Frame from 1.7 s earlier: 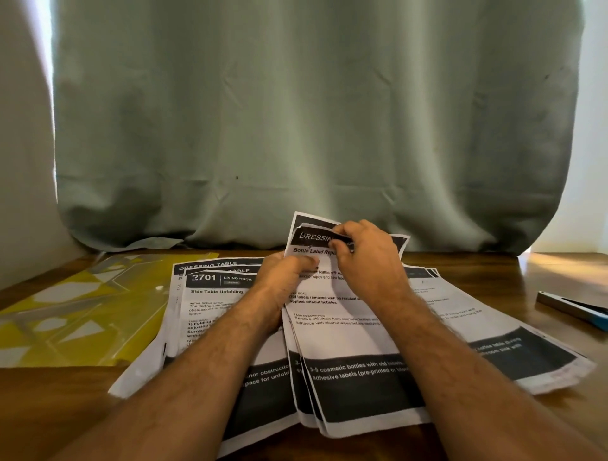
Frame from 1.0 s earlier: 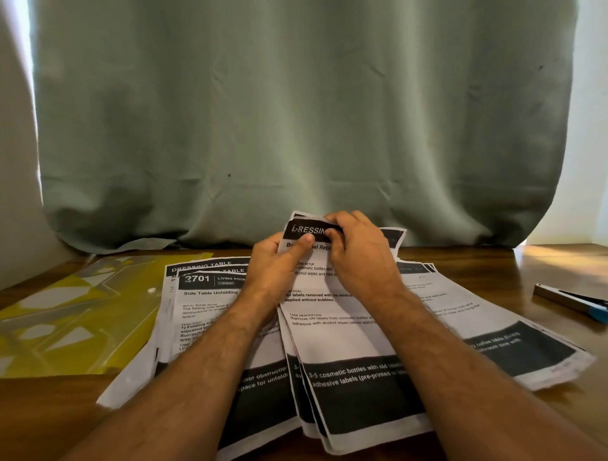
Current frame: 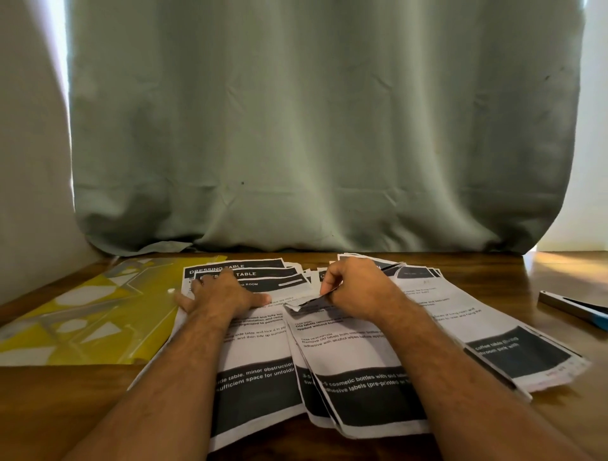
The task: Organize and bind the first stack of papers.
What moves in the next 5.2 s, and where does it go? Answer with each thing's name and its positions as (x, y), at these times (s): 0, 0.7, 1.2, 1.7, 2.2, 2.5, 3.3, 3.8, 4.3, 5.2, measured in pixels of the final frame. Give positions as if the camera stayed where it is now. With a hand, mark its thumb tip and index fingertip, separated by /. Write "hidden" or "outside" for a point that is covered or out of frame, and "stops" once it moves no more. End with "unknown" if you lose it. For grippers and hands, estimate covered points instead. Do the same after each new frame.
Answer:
paper stack headed Bottle Label Replacement: (366, 342) (350, 348) (347, 350) (349, 350) (348, 348) (347, 348) (348, 349) (343, 345) (345, 336) (321, 163)
Dressing Table jewelry pouch sheet: (233, 266) (233, 266) (233, 266) (230, 268) (231, 270) (223, 277) (225, 279) (222, 269) (217, 225) outside
2701 Living Room side table sheet: (252, 337) (233, 342) (230, 348) (232, 346) (230, 348) (229, 348) (229, 348) (226, 347) (231, 338) (279, 334)
left hand: (272, 297)/(233, 279) (271, 281)/(273, 275) (238, 254)/(233, 248) (252, 295)/(222, 268) (247, 296)/(214, 281) (238, 286)/(226, 266) (237, 289)/(209, 291) (213, 258)/(211, 260) (206, 198)/(207, 194) outside
right hand: (330, 297)/(322, 295) (297, 288)/(280, 253) (297, 298)/(282, 294) (298, 301)/(283, 299) (296, 293)/(283, 286) (295, 289)/(283, 282) (296, 298)/(285, 295) (290, 284)/(282, 280) (291, 272)/(288, 266) (313, 43)/(310, 42)

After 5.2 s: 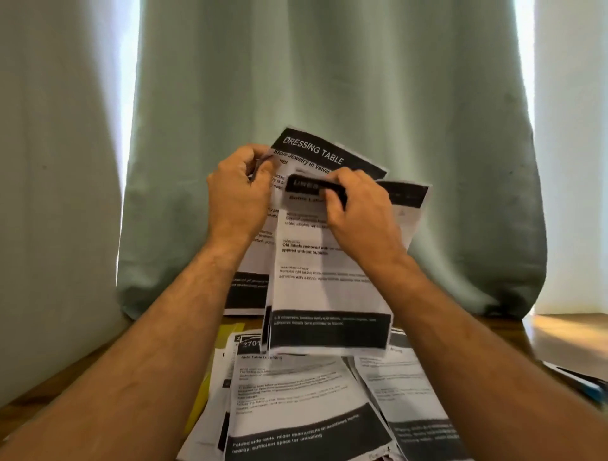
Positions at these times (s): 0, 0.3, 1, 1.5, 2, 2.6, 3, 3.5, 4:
paper stack headed Bottle Label Replacement: (334, 264) (352, 281) (370, 394) (334, 349) (336, 305) (337, 296) (341, 294) (348, 303) (352, 360)
Dressing Table jewelry pouch sheet: (271, 214) (281, 280) (306, 400) hidden hidden hidden hidden hidden hidden
left hand: (272, 157)/(276, 154) (290, 215)/(295, 214) (327, 329)/(329, 336) (301, 328)/(303, 316) (309, 316)/(309, 300) (318, 303)/(311, 296) (316, 306)/(315, 302) (318, 320)/(321, 310) (311, 338)/(315, 331)
right hand: (327, 186)/(324, 183) (320, 191)/(319, 184) (341, 313)/(339, 312) (370, 328)/(390, 326) (366, 306)/(368, 296) (360, 294)/(365, 289) (363, 293)/(369, 289) (387, 287)/(387, 287) (385, 334)/(386, 334)

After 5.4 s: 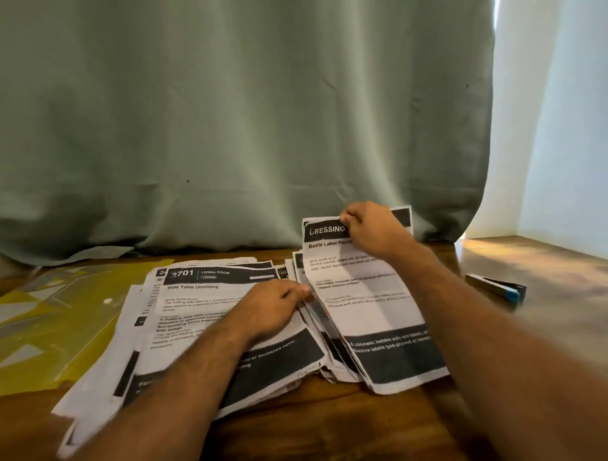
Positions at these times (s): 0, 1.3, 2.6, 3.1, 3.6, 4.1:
paper stack headed Bottle Label Replacement: (371, 297) (376, 328) (382, 330) (384, 321) (384, 314) (380, 311)
Dressing Table serum transfer sheet: hidden hidden (329, 270) (332, 251) (322, 242) (331, 234)
Multi-room cloth wiping sheet: (309, 295) (338, 262) (333, 283) hidden hidden hidden
left hand: (307, 284)/(314, 299) (301, 250)/(305, 254) (318, 267)/(300, 252) (298, 246)/(300, 249) (280, 226)/(280, 226) (311, 211)/(314, 209)
right hand: (344, 220)/(342, 228) (353, 274)/(348, 268) (360, 282)/(347, 274) (367, 256)/(359, 249) (371, 249)/(366, 242) (366, 254)/(360, 235)

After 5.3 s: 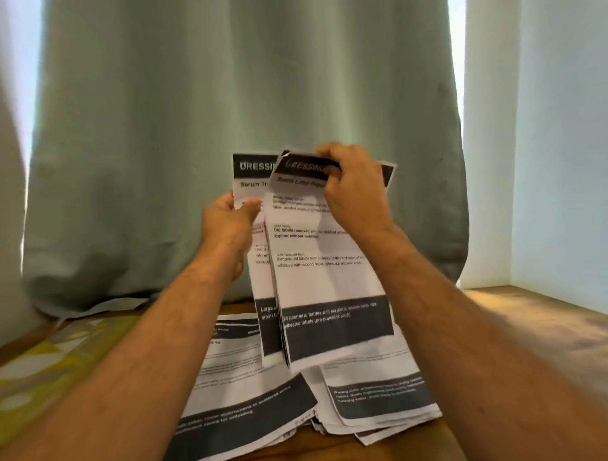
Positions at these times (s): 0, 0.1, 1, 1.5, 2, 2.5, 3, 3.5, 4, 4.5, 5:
paper stack headed Bottle Label Replacement: (328, 257) (315, 298) (298, 366) (293, 371) (294, 373) (299, 387) (302, 394) (300, 394) (300, 394) (301, 394) (298, 386)
Dressing Table serum transfer sheet: (261, 247) (246, 299) hidden hidden hidden hidden hidden hidden hidden hidden hidden
Dressing Table compact powder sheet: hidden hidden hidden hidden hidden hidden hidden (230, 328) (228, 335) (226, 323) (223, 296)
2701 Living Room side table sheet: (237, 375) (237, 375) (237, 375) (237, 375) (237, 375) (212, 388) (211, 387) (199, 393) (204, 395) (204, 394) (207, 385)
left hand: (257, 208)/(258, 205) (258, 248)/(259, 248) (255, 292)/(266, 303) (260, 314)/(265, 306) (261, 310)/(266, 304) (224, 337)/(197, 317) (217, 337)/(198, 319) (233, 320)/(238, 324) (213, 342)/(188, 342) (190, 303)/(188, 312) (186, 270)/(185, 270)
right hand: (334, 175)/(316, 156) (313, 211)/(298, 193) (288, 288)/(283, 281) (278, 292)/(275, 277) (281, 304)/(274, 281) (284, 349)/(275, 346) (288, 353)/(278, 358) (270, 349)/(247, 318) (276, 356)/(250, 346) (274, 353)/(248, 345) (274, 338)/(255, 308)

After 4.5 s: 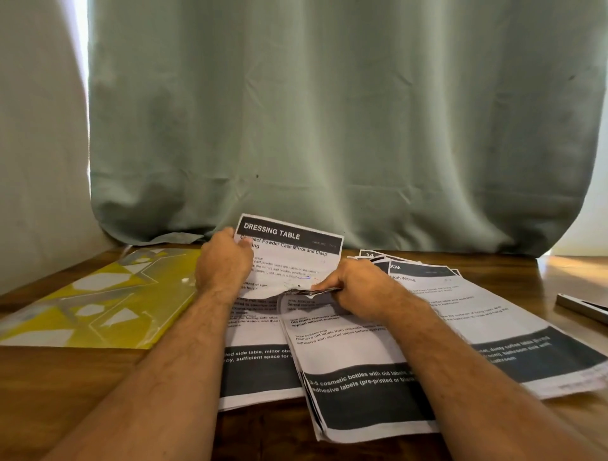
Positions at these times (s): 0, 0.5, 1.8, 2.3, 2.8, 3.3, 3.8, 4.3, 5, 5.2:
paper stack headed Bottle Label Replacement: (365, 342) (362, 335) (387, 193) (377, 324) (388, 336) (385, 308) (377, 314) (376, 317) (387, 317) (404, 303)
Dressing Table compact powder sheet: (283, 261) (284, 229) (303, 187) (311, 322) (311, 326) (312, 311) (315, 321) hidden hidden hidden
2701 Living Room side table sheet: (263, 328) (267, 319) (278, 319) stops
left hand: (246, 236)/(244, 246) (246, 195)/(244, 196) (304, 84)/(312, 86) (297, 263)/(310, 269) (297, 259)/(302, 263) (295, 236)/(302, 241) (305, 233)/(324, 232) (334, 248)/(340, 231) (317, 220)/(340, 231) (331, 236)/(345, 242)
right hand: (336, 297)/(308, 286) (337, 281)/(316, 248) (391, 43)/(375, 41) (347, 255)/(334, 249) (347, 281)/(340, 278) (363, 236)/(356, 228) (346, 242)/(343, 221) (350, 240)/(346, 216) (364, 213)/(357, 207) (382, 192)/(369, 186)

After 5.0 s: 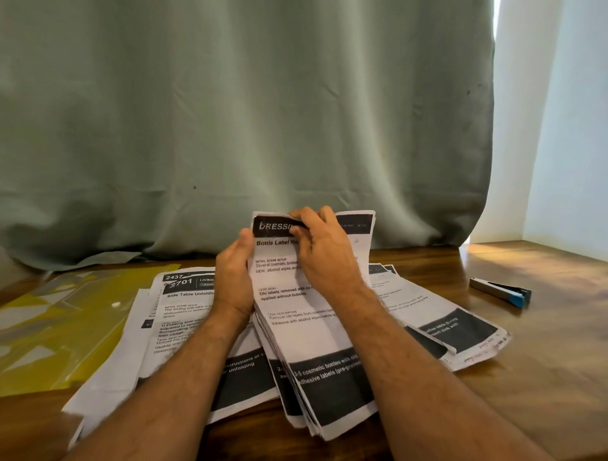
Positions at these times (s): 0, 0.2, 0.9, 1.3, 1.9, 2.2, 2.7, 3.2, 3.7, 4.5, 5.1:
paper stack headed Bottle Label Replacement: (323, 318) (338, 303) (392, 330) (395, 334) (394, 329) (403, 308) (381, 290) (344, 263) (331, 254) (288, 225) (292, 226)
Multi-room cloth wiping sheet: (418, 309) (418, 309) (418, 309) (340, 277) (349, 260) (345, 236) (343, 210) hidden hidden hidden hidden
left hand: (250, 230)/(275, 239) (268, 245)/(283, 249) (323, 310)/(319, 297) (314, 278)/(307, 267) (316, 255)/(317, 254) (292, 234)/(296, 236) (299, 220)/(319, 230) (301, 225)/(298, 221) (300, 250)/(301, 247) (259, 216)/(249, 212) (261, 218)/(250, 211)
right hand: (296, 221)/(289, 215) (311, 200)/(300, 194) (378, 273)/(367, 273) (378, 287)/(369, 285) (363, 274)/(355, 271) (348, 262)/(362, 253) (350, 220)/(341, 214) (368, 222)/(399, 192) (372, 229)/(375, 231) (318, 228)/(318, 220) (321, 221)/(326, 210)

